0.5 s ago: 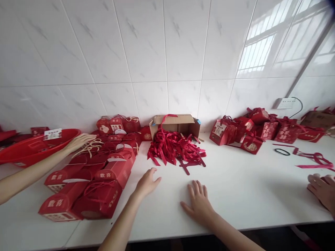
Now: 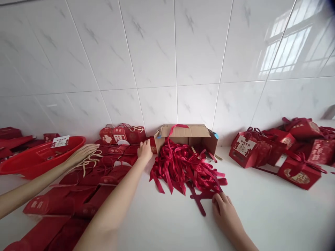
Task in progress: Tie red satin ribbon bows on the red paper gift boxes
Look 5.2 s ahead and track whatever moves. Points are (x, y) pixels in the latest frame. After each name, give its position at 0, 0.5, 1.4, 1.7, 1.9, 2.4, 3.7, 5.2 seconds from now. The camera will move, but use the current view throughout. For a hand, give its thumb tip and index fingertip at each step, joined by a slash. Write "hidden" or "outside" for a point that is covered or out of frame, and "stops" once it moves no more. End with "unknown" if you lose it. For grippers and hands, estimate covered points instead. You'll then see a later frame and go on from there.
small red paper gift box: (152, 145) (150, 144) (176, 213) (181, 236) (178, 228) (181, 226) (183, 241) outside
red satin ribbon: hidden hidden hidden hidden (208, 186) (208, 170) outside (189, 233)
left hand: (155, 146)/(152, 142) (153, 134)/(152, 132) (156, 210)/(157, 208) (163, 241)/(158, 242) (169, 213)/(160, 193) (176, 212)/(171, 203) (174, 234)/(180, 224) (178, 230)/(183, 230)
right hand: (217, 203)/(213, 205) (216, 202)/(213, 195) (216, 213)/(206, 211) (221, 204)/(213, 199) (204, 190)/(204, 187) (215, 173)/(212, 167) outside (186, 238)/(185, 242)

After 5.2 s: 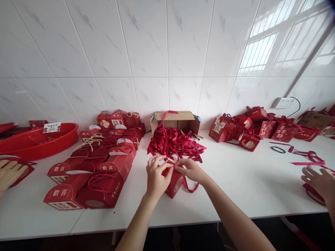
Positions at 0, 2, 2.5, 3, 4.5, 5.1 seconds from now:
red satin ribbon: (177, 166) hidden hidden (241, 196) (198, 203) (191, 197)
left hand: (171, 166)/(173, 167) (183, 182)/(182, 187) (183, 181)/(182, 187) (178, 181)/(177, 186) (176, 180)/(179, 180) (169, 176)/(168, 168)

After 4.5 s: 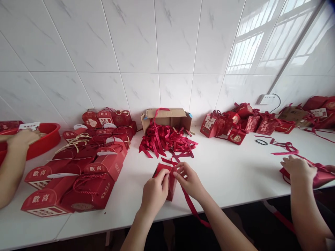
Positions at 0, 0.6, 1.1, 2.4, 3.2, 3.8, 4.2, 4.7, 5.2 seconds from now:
small red paper gift box: (166, 181) (165, 183) (161, 185) (167, 179) (167, 179) (169, 182) (169, 188) stops
red satin ribbon: (187, 197) (180, 192) (174, 186) (159, 180) (159, 170) (175, 172) (174, 175) (170, 174) (169, 175)
left hand: (167, 177)/(170, 177) (159, 173)/(159, 166) (153, 175)/(153, 172) (131, 194)/(129, 196) (153, 179)/(149, 171) (159, 176)/(161, 169) (139, 178)/(140, 182) (127, 173)/(125, 183) (131, 162)/(132, 162)
right hand: (174, 172)/(175, 169) (187, 156)/(186, 165) (163, 166)/(168, 175) (188, 190)/(190, 191) (193, 189)/(186, 185) (184, 181)/(184, 176) (206, 171)/(200, 166) (199, 165)/(196, 162) (199, 156)/(195, 153)

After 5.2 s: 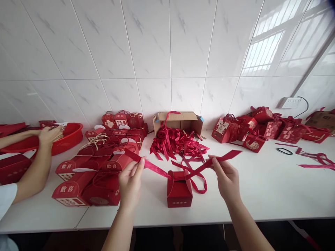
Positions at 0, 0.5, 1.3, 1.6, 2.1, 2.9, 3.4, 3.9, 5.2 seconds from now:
red satin ribbon: (181, 178) (183, 176) (187, 172) (187, 171) (181, 144) (175, 150) (181, 175) (182, 181) (183, 182)
left hand: (144, 162)/(146, 162) (163, 150)/(163, 147) (171, 149)/(172, 148) (170, 148)/(170, 148) (178, 147)/(177, 149) (173, 146)/(176, 143) (141, 171)/(140, 165) (159, 183)/(159, 179) (177, 183)/(172, 187)
right hand: (212, 160)/(208, 157) (197, 148)/(195, 149) (197, 140)/(195, 145) (199, 138)/(197, 143) (187, 140)/(182, 139) (186, 155)/(175, 154) (221, 172)/(218, 174) (205, 184)/(202, 168) (191, 180)/(196, 187)

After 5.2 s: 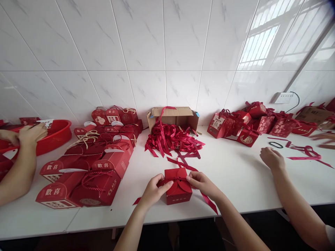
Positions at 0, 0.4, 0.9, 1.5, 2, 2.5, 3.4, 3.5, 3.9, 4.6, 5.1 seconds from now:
red satin ribbon: (178, 179) (179, 180) (185, 178) (182, 172) (180, 173) (178, 173) (183, 169) (181, 168) (177, 172) (175, 176) (176, 176)
left hand: (173, 181)/(167, 185) (169, 179)/(159, 187) (167, 178)/(162, 175) (175, 170)/(171, 162) (169, 175)/(164, 173) (168, 178)/(162, 184) (192, 157)/(193, 154) (185, 152)/(184, 146) (173, 173)/(173, 173) (174, 176)/(171, 178) (174, 175)/(170, 176)
right hand: (186, 177)/(191, 184) (190, 176)/(197, 183) (198, 175)/(201, 184) (187, 177)/(184, 173) (181, 175)/(178, 177) (180, 173)/(176, 177) (178, 175)/(180, 185) (178, 173)/(181, 185) (178, 174)/(179, 185) (177, 179)/(175, 176) (177, 178)/(175, 184)

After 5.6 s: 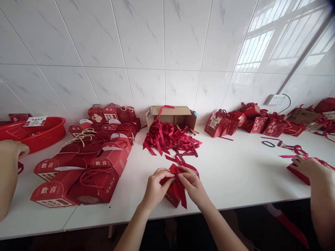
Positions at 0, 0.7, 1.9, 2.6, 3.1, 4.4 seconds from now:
small red paper gift box: (174, 188) (174, 193) (174, 194) (174, 194) (173, 196) (176, 194)
red satin ribbon: (176, 176) (174, 177) (171, 183) (172, 182) (173, 182) (178, 180)
left hand: (172, 178)/(175, 178) (169, 180)/(174, 181) (162, 181)/(168, 182) (168, 182)/(167, 185) (176, 180)/(174, 183) (176, 180)/(165, 187)
right hand: (179, 175)/(175, 179) (178, 173)/(177, 171) (181, 192)/(168, 193) (182, 188)/(167, 193) (182, 187)/(168, 196) (184, 180)/(189, 180)

